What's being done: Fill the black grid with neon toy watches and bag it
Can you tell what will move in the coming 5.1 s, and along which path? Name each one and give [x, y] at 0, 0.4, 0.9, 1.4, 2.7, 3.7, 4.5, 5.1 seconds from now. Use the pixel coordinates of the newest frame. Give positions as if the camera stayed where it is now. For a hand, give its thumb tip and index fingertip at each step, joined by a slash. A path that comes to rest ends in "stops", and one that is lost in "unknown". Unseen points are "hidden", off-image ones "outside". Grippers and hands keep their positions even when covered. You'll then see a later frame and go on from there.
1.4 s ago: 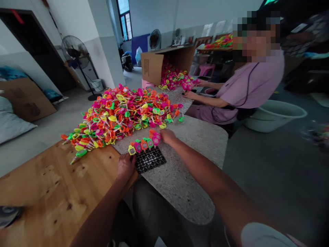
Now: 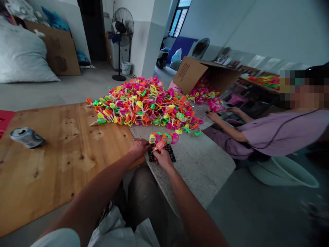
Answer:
orange toy watch: [160, 145] [155, 147] [153, 146] [150, 140] stops
yellow toy watch: hidden hidden hidden hidden [198, 167] [197, 205] hidden hidden
left hand: [150, 146]/[148, 145] [149, 146]/[148, 145] [150, 146]/[148, 145] [146, 143]/[147, 144] [140, 139]/[141, 136] [146, 151]/[141, 140] [148, 146]/[148, 144] [145, 144]/[145, 144]
right hand: [153, 152]/[150, 150] [152, 153]/[148, 151] [148, 151]/[149, 155] [168, 146]/[166, 148] [204, 173]/[196, 169] [222, 207]/[218, 205] [173, 125]/[178, 118] unknown

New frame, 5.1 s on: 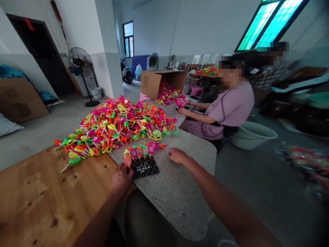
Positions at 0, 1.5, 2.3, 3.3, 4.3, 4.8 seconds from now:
orange toy watch: [162, 146] [141, 163] [139, 160] [135, 159] stops
left hand: [129, 168]/[129, 168] [133, 171]/[132, 170] [132, 171]/[132, 168] [136, 166]/[132, 157] [131, 169]/[126, 157] [130, 169]/[128, 163]

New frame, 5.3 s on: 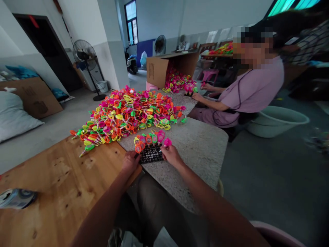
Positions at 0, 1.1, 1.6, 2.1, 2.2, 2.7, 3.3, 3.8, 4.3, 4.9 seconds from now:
pink toy watch: [167, 143] [146, 147] stops
yellow toy watch: hidden hidden hidden hidden hidden [174, 144] [171, 149] [167, 139] [148, 142] [148, 142]
left hand: [139, 155]/[139, 154] [140, 156]/[139, 154] [139, 156]/[139, 155] [139, 155]/[139, 155] [139, 155]/[139, 155] [139, 155]/[139, 154] [139, 156]/[138, 155] [139, 156]/[138, 155] [136, 155]/[134, 149] [147, 147]/[144, 142]
right hand: [162, 146]/[162, 150] [144, 153]/[146, 153] [157, 146]/[154, 147] [159, 131]/[159, 127] [161, 132]/[162, 131] [174, 146]/[176, 148] [179, 147]/[174, 144] [163, 150]/[163, 151] [146, 150]/[146, 151] [146, 149]/[147, 151]

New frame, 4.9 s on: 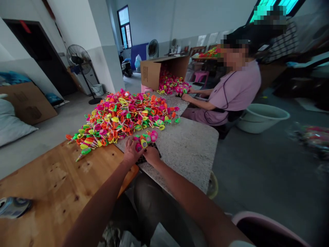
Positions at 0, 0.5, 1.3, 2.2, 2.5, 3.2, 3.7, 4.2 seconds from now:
yellow toy watch: hidden hidden hidden [169, 138] [174, 134] [155, 149] [149, 149] [151, 153]
left hand: [143, 148]/[140, 143] [142, 147]/[139, 143] [143, 148]/[141, 141] [145, 150]/[144, 143] [145, 150]/[144, 143] [145, 151]/[144, 143] [145, 151]/[144, 143] [146, 154]/[144, 145]

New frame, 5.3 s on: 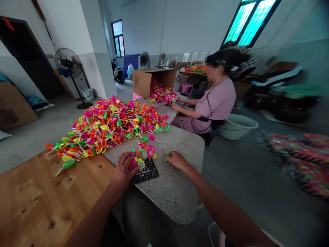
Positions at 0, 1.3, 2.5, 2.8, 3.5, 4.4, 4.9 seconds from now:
black plastic grid: [144, 172] [144, 172] [144, 172] [144, 172] [144, 172] [148, 178] [145, 177]
green toy watch: [167, 156] [146, 159] [144, 160] [145, 163] [145, 163] [145, 163] hidden
pink toy watch: [152, 137] [152, 137] [152, 137] [152, 137] [164, 141] [153, 162] [149, 165]
left hand: [136, 167]/[135, 157] [140, 168]/[141, 157] [140, 168]/[141, 158] [140, 171]/[141, 160] [144, 169]/[145, 155] stops
right hand: [164, 156]/[168, 161] [144, 166]/[143, 167] [143, 168]/[142, 167] [159, 160]/[157, 164] [163, 148]/[164, 149] [150, 170]/[150, 173] [149, 172]/[148, 174]

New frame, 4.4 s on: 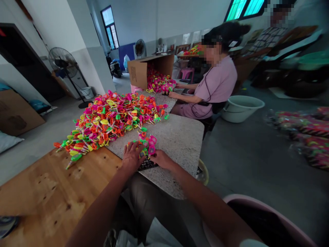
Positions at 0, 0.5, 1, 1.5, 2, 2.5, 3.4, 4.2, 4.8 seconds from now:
pink toy watch: [152, 150] [148, 152] [150, 157] [150, 157] [150, 157] hidden hidden hidden hidden
orange toy watch: hidden hidden hidden [149, 135] [163, 135] [159, 152] [152, 154] stops
left hand: [144, 156]/[145, 145] [144, 156]/[145, 146] [144, 161]/[146, 150] [144, 161]/[146, 150] [147, 159]/[148, 149] [149, 161]/[151, 150] [149, 161]/[151, 149] [151, 162]/[152, 149] [151, 162]/[151, 150]
right hand: [150, 157]/[151, 159] [149, 159]/[149, 161] [155, 134]/[151, 134] [150, 138]/[150, 138] [166, 139]/[167, 141] [154, 158]/[155, 160] [151, 161]/[149, 159] unknown

